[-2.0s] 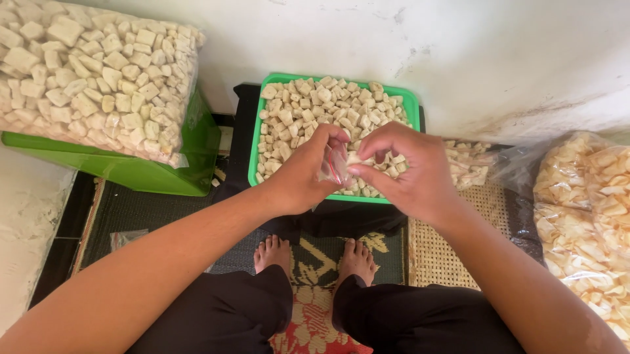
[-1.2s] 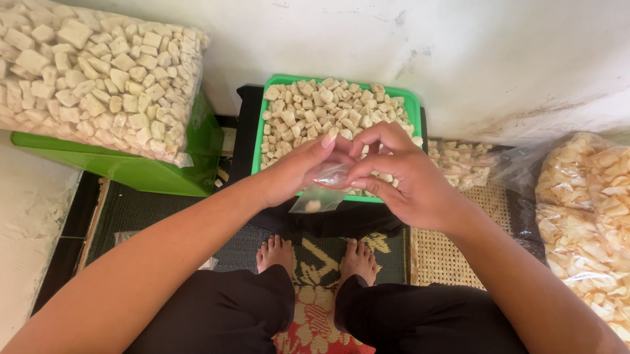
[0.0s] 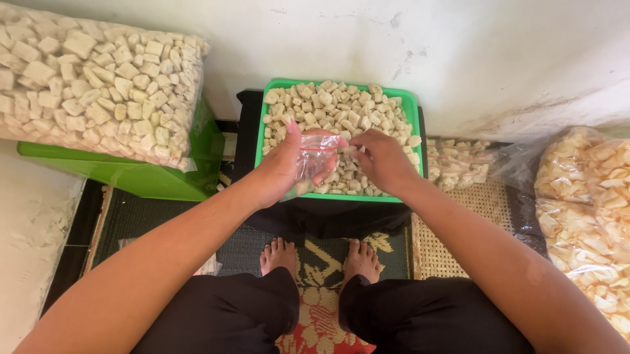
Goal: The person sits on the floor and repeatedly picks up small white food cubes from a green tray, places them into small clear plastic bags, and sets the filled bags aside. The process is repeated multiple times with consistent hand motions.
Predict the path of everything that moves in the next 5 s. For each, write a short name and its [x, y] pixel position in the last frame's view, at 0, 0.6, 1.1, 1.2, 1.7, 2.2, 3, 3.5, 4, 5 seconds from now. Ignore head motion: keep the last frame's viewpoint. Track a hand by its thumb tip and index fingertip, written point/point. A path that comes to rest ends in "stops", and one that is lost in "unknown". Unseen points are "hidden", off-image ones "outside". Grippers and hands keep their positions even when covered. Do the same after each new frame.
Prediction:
small clear zip bag: [312, 163] [337, 192] [330, 197] [340, 187] [336, 189] [332, 189] [324, 160] [325, 162] [333, 174] [334, 175]
small white food cube: [301, 187] [313, 200] [323, 212] [333, 207] [320, 203] hidden hidden hidden hidden hidden
small white food cube: [349, 149] [350, 174] [345, 182] [344, 183] [336, 193] [329, 201] hidden hidden hidden hidden
small white food cube: hidden hidden hidden hidden hidden hidden [363, 150] [362, 153] [361, 157] [340, 163]
left hand: [292, 118]/[344, 148] [342, 164]/[353, 201] [341, 155]/[357, 196] [352, 153]/[359, 192] [363, 160]/[354, 208] [353, 156]/[347, 195] [316, 131]/[342, 171] [304, 123]/[346, 172] [330, 138]/[350, 183] [343, 143]/[356, 176]
right hand: [354, 151]/[349, 145] [357, 175]/[342, 169] [350, 174]/[347, 172] [356, 167]/[351, 164] [350, 181]/[346, 145] [350, 181]/[334, 148] [371, 160]/[364, 141] [369, 153]/[360, 146] [377, 148]/[351, 146] [346, 175]/[347, 156]

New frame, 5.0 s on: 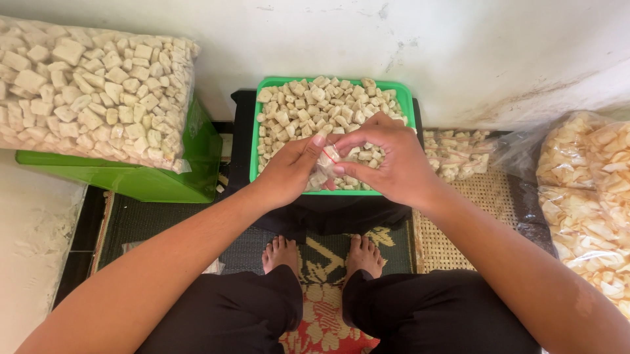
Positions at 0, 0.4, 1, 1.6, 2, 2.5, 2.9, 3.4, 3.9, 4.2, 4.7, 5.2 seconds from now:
small clear zip bag: [324, 168] [327, 178] [321, 176] [330, 169] [329, 174] [313, 199] [319, 182] [314, 158] [320, 157] [332, 167] [332, 180] [330, 184]
small white food cube: [330, 155] [328, 166] [319, 175] hidden hidden hidden hidden hidden hidden hidden hidden hidden
small white food cube: hidden hidden hidden hidden hidden hidden hidden hidden hidden [367, 139] [340, 170] hidden
left hand: [331, 135]/[347, 168] [325, 134]/[338, 169] [327, 124]/[347, 145] [330, 147]/[354, 168] [334, 148]/[352, 172] [339, 160]/[346, 176] [336, 146]/[342, 177] [299, 122]/[326, 156] [310, 125]/[336, 152] [333, 141]/[349, 166] [342, 148]/[350, 181] [343, 141]/[352, 187]
right hand: [336, 168]/[336, 148] [343, 156]/[334, 149] [331, 177]/[342, 162] [336, 171]/[343, 168] [333, 174]/[333, 173] [320, 209]/[311, 201] [329, 173]/[332, 175] [398, 181]/[393, 169] [394, 171]/[389, 166] [373, 146]/[369, 132] [352, 162]/[344, 163] [341, 183]/[337, 175]

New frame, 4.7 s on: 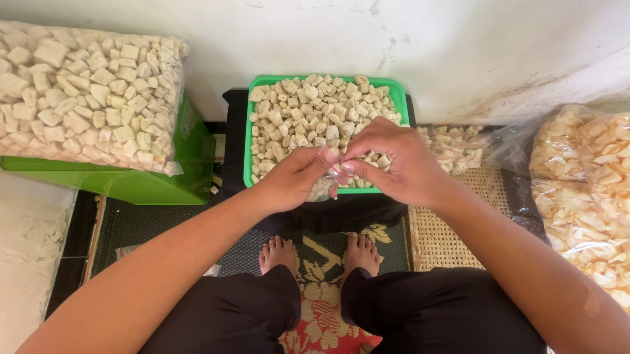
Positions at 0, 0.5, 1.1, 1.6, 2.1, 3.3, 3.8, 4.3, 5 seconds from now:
small white food cube: hidden hidden hidden hidden [353, 149] [342, 153] [340, 155] hidden hidden
left hand: [336, 146]/[345, 179] [337, 139]/[347, 185] [305, 131]/[342, 179] [290, 123]/[343, 177] [302, 137]/[346, 182] [327, 137]/[345, 154] [333, 153]/[335, 152] [325, 139]/[331, 144] [351, 164]/[348, 187]
right hand: [347, 160]/[339, 161] [336, 181]/[332, 173] [358, 146]/[355, 152] [392, 173]/[391, 170] [361, 144]/[356, 138] [346, 157]/[342, 145] [345, 157]/[336, 149] [335, 174]/[328, 169] [345, 184]/[337, 183]

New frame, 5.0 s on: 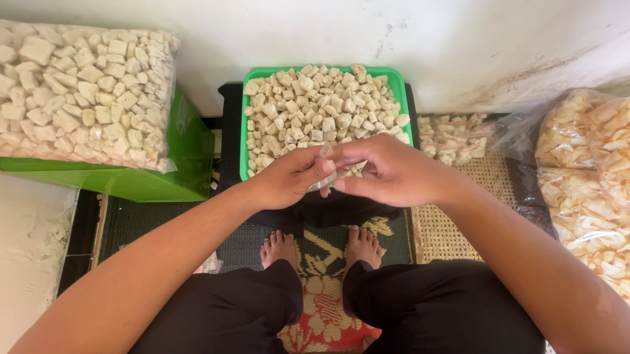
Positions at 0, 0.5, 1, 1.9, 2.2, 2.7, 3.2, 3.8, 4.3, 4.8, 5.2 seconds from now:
small clear zip bag: [324, 171] [325, 173] [320, 173] [311, 159] [320, 166] [315, 170] [319, 162] [313, 169] [318, 160] [306, 153] [302, 150]
small white food cube: hidden hidden hidden [355, 124] [337, 149] hidden hidden hidden hidden hidden hidden
left hand: [343, 156]/[342, 180] [334, 155]/[340, 169] [329, 144]/[340, 167] [300, 121]/[332, 166] [315, 135]/[336, 175] [314, 133]/[334, 175] [313, 131]/[344, 160] [313, 125]/[339, 169] [314, 131]/[342, 162] [292, 122]/[321, 157] [283, 117]/[322, 150]
right hand: [337, 176]/[330, 176] [331, 161]/[320, 167] [329, 155]/[314, 163] [362, 120]/[353, 113] [344, 147]/[337, 138] [334, 150]/[321, 148] [329, 157]/[337, 128] [328, 158]/[320, 100] [330, 151]/[322, 95] [380, 111]/[368, 103] [366, 156]/[364, 155]

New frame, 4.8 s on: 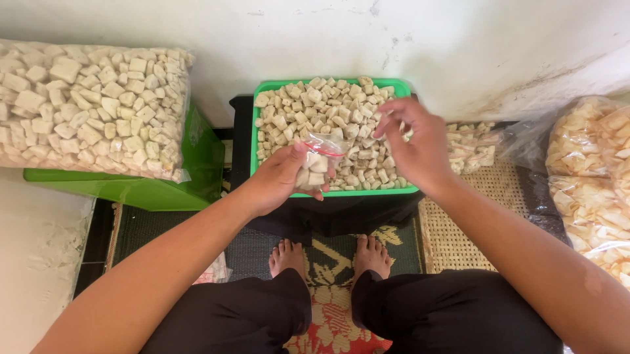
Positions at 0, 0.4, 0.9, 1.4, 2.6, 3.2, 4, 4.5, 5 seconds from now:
small clear zip bag: [317, 163] [313, 161] [312, 160] [325, 178] [325, 186] [329, 180] [327, 169] [326, 169] [332, 177]
small white food cube: hidden hidden hidden hidden hidden hidden [366, 161] [359, 163] [348, 164]
left hand: [304, 134]/[332, 167] [295, 130]/[332, 161] [294, 131]/[331, 157] [317, 145]/[344, 185] [326, 148]/[328, 183] [325, 144]/[355, 176] [313, 139]/[342, 172] [315, 139]/[341, 174] [324, 145]/[344, 178]
right hand: [389, 122]/[377, 114] [375, 166]/[373, 165] [375, 167]/[378, 163] [351, 156]/[341, 153] [339, 180]/[342, 178] [342, 173]/[350, 174] [374, 165]/[369, 155] [370, 150]/[360, 145] [366, 160]/[350, 160]

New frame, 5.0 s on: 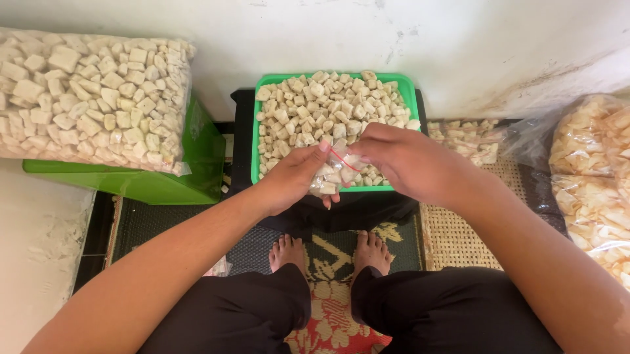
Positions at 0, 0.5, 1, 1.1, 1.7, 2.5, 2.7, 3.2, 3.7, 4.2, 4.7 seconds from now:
small clear zip bag: [335, 172] [329, 174] [331, 170] [330, 170] [333, 161] [338, 162] [339, 162] [340, 164] [342, 163] [337, 164] [309, 150]
left hand: [327, 139]/[346, 173] [326, 139]/[348, 171] [328, 141]/[352, 152] [327, 141]/[349, 156] [328, 137]/[336, 140] [334, 151]/[332, 142] [330, 151]/[329, 144] [331, 154]/[330, 150] [326, 147]/[329, 145] [335, 153]/[336, 149] [293, 131]/[293, 128]
right hand: [370, 155]/[353, 155] [338, 160]/[338, 157] [341, 158]/[340, 156] [342, 160]/[342, 157] [353, 148]/[353, 133] [351, 150]/[351, 145] [355, 148]/[356, 149] [348, 154]/[350, 153] [356, 146]/[362, 145] [343, 155]/[346, 151] [345, 158]/[337, 142]

